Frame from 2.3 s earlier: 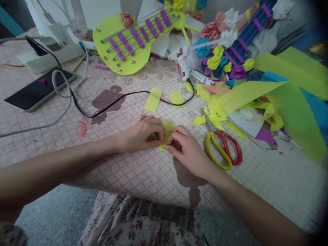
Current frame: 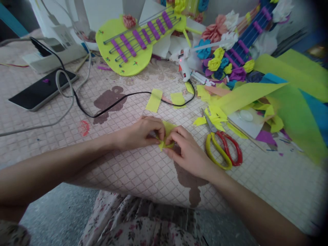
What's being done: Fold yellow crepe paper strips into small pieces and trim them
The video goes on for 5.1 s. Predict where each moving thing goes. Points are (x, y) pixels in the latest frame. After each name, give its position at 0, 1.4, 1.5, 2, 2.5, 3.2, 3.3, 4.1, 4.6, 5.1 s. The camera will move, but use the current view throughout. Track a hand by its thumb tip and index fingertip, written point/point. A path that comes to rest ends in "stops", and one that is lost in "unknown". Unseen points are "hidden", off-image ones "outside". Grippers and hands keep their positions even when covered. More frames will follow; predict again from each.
small folded yellow crepe paper piece: (166, 134) (168, 129) (170, 127) (170, 130) (169, 129) (168, 129) (169, 128) (166, 135) (163, 140) (164, 134)
left hand: (161, 141)/(161, 142) (170, 138)/(167, 116) (169, 134)/(165, 112) (164, 135)/(167, 120) (160, 141)/(168, 125) (159, 130)/(166, 116) (162, 139)/(171, 124) (161, 133)/(162, 138) (158, 134)/(165, 133) (156, 128)/(161, 130)
right hand: (167, 149)/(167, 146) (175, 127)/(177, 128) (177, 124)/(181, 126) (176, 126)/(180, 119) (178, 128)/(181, 115) (179, 129)/(173, 123) (179, 129)/(174, 122) (178, 138)/(173, 138) (174, 143)/(169, 146) (174, 143)/(171, 145)

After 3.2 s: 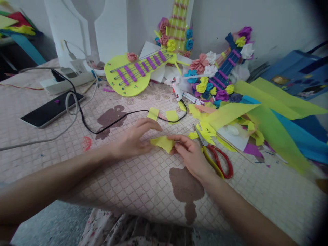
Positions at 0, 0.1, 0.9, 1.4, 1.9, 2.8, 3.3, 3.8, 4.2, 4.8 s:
small folded yellow crepe paper piece: (163, 143) (164, 143) (162, 149) (159, 154) (161, 148) (160, 155) (161, 152) (162, 150) stops
left hand: (155, 145)/(162, 132) (158, 153)/(166, 139) (157, 147)/(158, 152) (155, 148)/(161, 147) (153, 143)/(158, 145) (155, 157)/(160, 158) (155, 156)/(156, 161) (157, 159)/(157, 162) (159, 158)/(159, 161) (156, 156)/(158, 159)
right hand: (174, 144)/(169, 138) (173, 143)/(169, 137) (173, 152)/(168, 152) (170, 157)/(165, 160) (170, 156)/(167, 159) (168, 159)/(166, 161) stops

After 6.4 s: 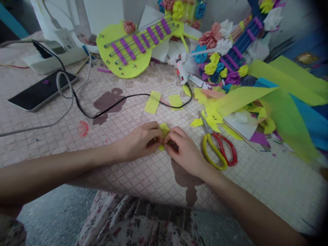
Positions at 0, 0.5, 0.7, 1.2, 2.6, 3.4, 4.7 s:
left hand: (159, 143)/(162, 146) (159, 149)/(162, 145) (158, 151)/(162, 145) (155, 140)/(161, 141) (161, 130)/(157, 121) (165, 143)/(167, 122) (158, 136)/(157, 126)
right hand: (168, 145)/(165, 146) (165, 149)/(165, 147) (166, 151)/(165, 146) (163, 147)/(165, 146) (176, 130)/(174, 130) (177, 126)/(179, 129) (177, 130)/(179, 129)

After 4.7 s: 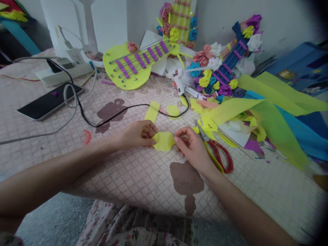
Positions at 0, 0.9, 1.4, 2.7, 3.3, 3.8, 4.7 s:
left hand: (157, 144)/(156, 135) (153, 137)/(152, 130) (153, 148)/(155, 147) (154, 141)/(155, 144) stops
right hand: (175, 139)/(177, 137) (172, 146)/(169, 148) (171, 148)/(168, 151) (173, 148)/(172, 149) stops

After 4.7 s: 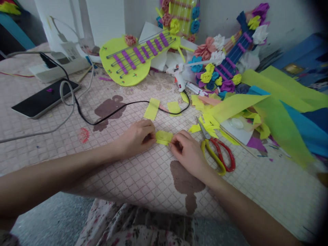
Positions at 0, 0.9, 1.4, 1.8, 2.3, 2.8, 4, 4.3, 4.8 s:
small folded yellow crepe paper piece: (164, 138) (163, 138) (163, 137) (164, 138) (164, 133) (174, 128) (165, 137) (167, 134) (164, 138)
left hand: (154, 138)/(153, 141) (157, 138)/(157, 140) (155, 138)/(155, 136) (157, 129)/(157, 126) (164, 128)/(160, 129) (173, 127)/(165, 130) (162, 131)/(160, 131) (164, 126)/(161, 126) (161, 130)/(159, 129)
right hand: (172, 144)/(174, 148) (171, 142)/(170, 144) (174, 143)/(172, 143) (178, 137)/(176, 136) (178, 135)/(177, 129) (172, 134)/(174, 138) (177, 137)/(178, 134) (172, 145)/(176, 134) (179, 140)/(172, 139)

